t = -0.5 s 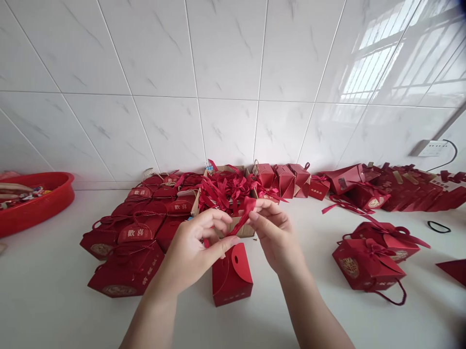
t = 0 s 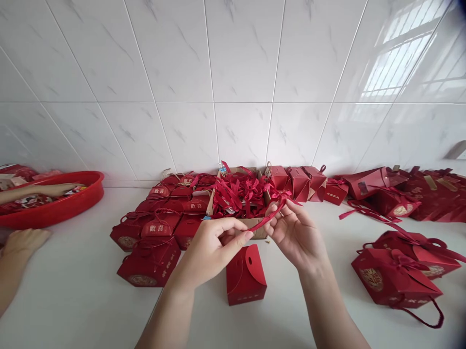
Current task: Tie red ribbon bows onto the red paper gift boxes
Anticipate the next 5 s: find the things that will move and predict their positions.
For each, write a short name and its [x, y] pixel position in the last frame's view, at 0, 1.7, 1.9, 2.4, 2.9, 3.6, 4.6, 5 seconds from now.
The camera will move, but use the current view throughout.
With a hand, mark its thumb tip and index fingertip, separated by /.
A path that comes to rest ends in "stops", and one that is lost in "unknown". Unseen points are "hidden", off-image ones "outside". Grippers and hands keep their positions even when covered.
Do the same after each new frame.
red satin ribbon: [265, 220] [273, 245] [274, 254] [276, 271] [295, 266] [275, 258] [275, 263] [274, 264]
left hand: [251, 232]/[249, 241] [234, 294]/[244, 307] [238, 325]/[243, 341] unknown
right hand: [284, 201]/[283, 201] [310, 193]/[315, 190] [306, 194]/[311, 190] [299, 195]/[306, 191] [336, 202]/[342, 195] [273, 255]/[279, 263] [271, 258]/[275, 266] [269, 258]/[271, 266]

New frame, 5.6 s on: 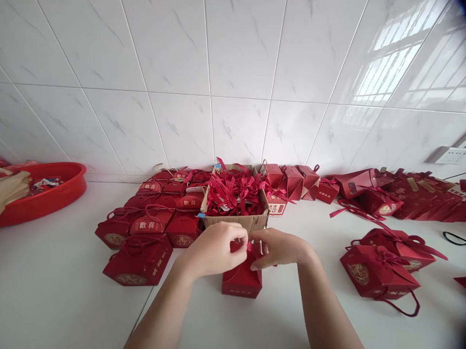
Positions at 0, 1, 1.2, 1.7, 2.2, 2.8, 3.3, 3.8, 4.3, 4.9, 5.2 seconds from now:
small square red gift box: [242, 274] [244, 266] [244, 266] [240, 266] [239, 267] [239, 268] [241, 267] [237, 272] [240, 267] stops
red satin ribbon: [248, 248] [271, 272] [271, 274] [268, 273] [269, 274] [269, 275] [270, 275] [266, 274] [261, 265] [218, 240] [222, 248]
left hand: [243, 247]/[240, 257] [234, 261]/[225, 261] [227, 251]/[218, 255] [220, 253]/[213, 259] [220, 253]/[213, 260] [220, 255]/[213, 264] [221, 245]/[219, 248] [224, 238]/[218, 247] [197, 194]/[199, 201] [209, 207]/[207, 216] [230, 241]/[225, 246]
right hand: [254, 272]/[249, 252] [312, 203]/[305, 202] [313, 201]/[307, 206] [239, 229]/[247, 242] [239, 238]/[252, 240] [235, 241]/[246, 247] [236, 241]/[241, 252] [236, 238]/[239, 249] [261, 249]/[261, 251] [269, 260]/[264, 251] [262, 263]/[265, 253]

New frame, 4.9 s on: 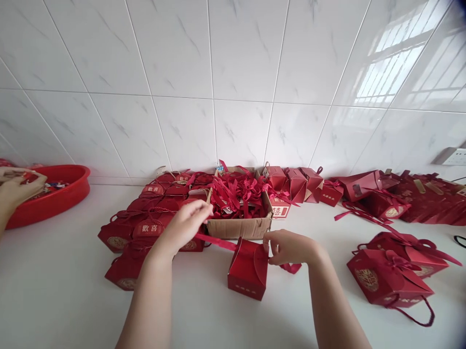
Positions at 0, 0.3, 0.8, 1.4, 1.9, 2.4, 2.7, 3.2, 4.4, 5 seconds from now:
small square red gift box: [248, 269] [248, 269] [247, 271] [247, 271] [248, 272] [249, 271] [251, 272] [248, 274] [251, 278] [242, 291]
red satin ribbon: [222, 243] [226, 252] [220, 264] [235, 253] [233, 253] [269, 250] [274, 257] [276, 252] [262, 238] [267, 243]
left hand: [213, 209]/[211, 219] [235, 244]/[229, 249] [227, 253]/[219, 252] [221, 255]/[219, 253] [236, 245]/[228, 238] [231, 254]/[224, 249] [222, 246]/[219, 244] [225, 225]/[221, 224] [237, 238]/[247, 231] [227, 217]/[223, 231]
right hand: [274, 264]/[269, 254] [267, 267]/[270, 257] [264, 267]/[271, 262] [266, 262]/[268, 262] [264, 252]/[268, 251] [282, 252]/[276, 249] [281, 249]/[285, 256] [288, 242]/[289, 244] [276, 230]/[274, 223] [278, 218]/[283, 229]

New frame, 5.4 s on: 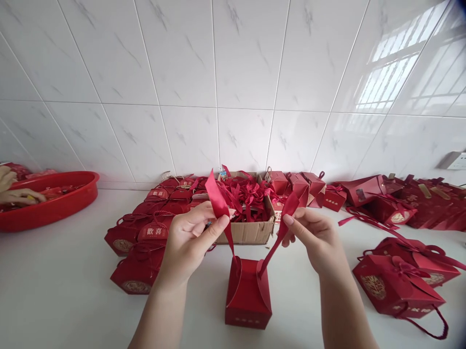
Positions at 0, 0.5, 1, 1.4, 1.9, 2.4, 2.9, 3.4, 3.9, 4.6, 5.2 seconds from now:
small square red gift box: [248, 293] [249, 295] [249, 294] [256, 294] [256, 282] [255, 283] [253, 288] [255, 286] [252, 281] stops
red satin ribbon: [274, 246] [274, 250] [274, 249] [279, 243] [280, 238] [279, 238] [278, 242] [279, 239] [279, 236] stops
left hand: [226, 220]/[232, 220] [228, 218]/[214, 225] [230, 222]/[230, 213] [223, 218]/[227, 215] [226, 215]/[225, 202] [226, 216]/[227, 202] [228, 216]/[230, 203] [222, 214]/[227, 207] [225, 212]/[226, 199] [223, 212]/[223, 195] [221, 212]/[219, 194]
right hand: [284, 218]/[288, 228] [288, 219]/[293, 234] [294, 221]/[297, 234] [296, 215]/[297, 227] [297, 213]/[300, 225] [297, 214]/[299, 225] [295, 215]/[298, 227] [297, 213]/[299, 225] [296, 211]/[298, 224] [299, 209]/[299, 222] [302, 208]/[301, 219]

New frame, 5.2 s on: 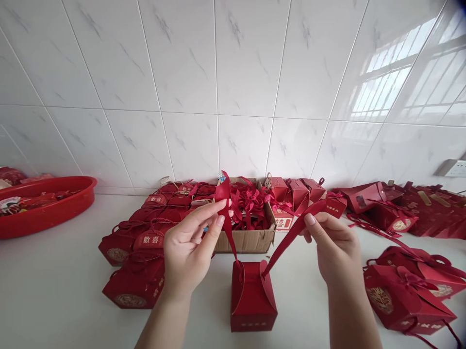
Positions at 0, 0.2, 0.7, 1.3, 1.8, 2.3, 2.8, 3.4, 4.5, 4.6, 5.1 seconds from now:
red satin ribbon: [282, 246] [281, 248] [282, 247] [284, 245] [288, 257] [263, 232] [264, 237] [258, 249] [257, 242] [258, 243] [260, 237]
left hand: [224, 221]/[222, 203] [225, 221]/[225, 204] [228, 225]/[232, 207] [226, 220]/[228, 206] [252, 232]/[257, 230] [262, 232]/[251, 208] [263, 238]/[258, 238] [250, 245]/[265, 254] [255, 232]/[240, 262] [261, 250]/[243, 275] [244, 270]/[245, 243]
right hand: [306, 218]/[305, 229] [306, 218]/[306, 229] [302, 218]/[304, 230] [305, 217]/[304, 222] [283, 225]/[280, 223] [269, 240]/[264, 240] [267, 241]/[262, 228] [274, 255]/[269, 260] [269, 245]/[259, 246] [268, 245]/[258, 244] [288, 248]/[280, 243]

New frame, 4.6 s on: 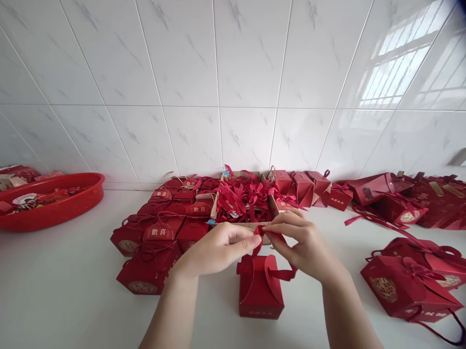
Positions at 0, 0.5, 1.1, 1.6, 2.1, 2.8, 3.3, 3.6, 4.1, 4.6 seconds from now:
red satin ribbon: [261, 234] [262, 228] [265, 271] [267, 274] [266, 279] [263, 281] [262, 280] [263, 282] [265, 284] [276, 297]
left hand: [263, 239]/[247, 264] [247, 259]/[248, 234] [171, 285]/[189, 257] [168, 298]/[180, 281] [241, 286]/[241, 272] [250, 281]/[243, 280] [249, 273]/[229, 282] [246, 278]/[224, 282] [243, 284]/[233, 285] [272, 264]/[271, 270]
right hand: [271, 235]/[261, 234] [290, 238]/[283, 233] [345, 273]/[340, 273] [353, 287]/[347, 286] [298, 273]/[291, 271] [279, 278]/[290, 292] [282, 273]/[299, 292] [288, 274]/[302, 288] [300, 288]/[294, 287] [284, 296]/[273, 276]

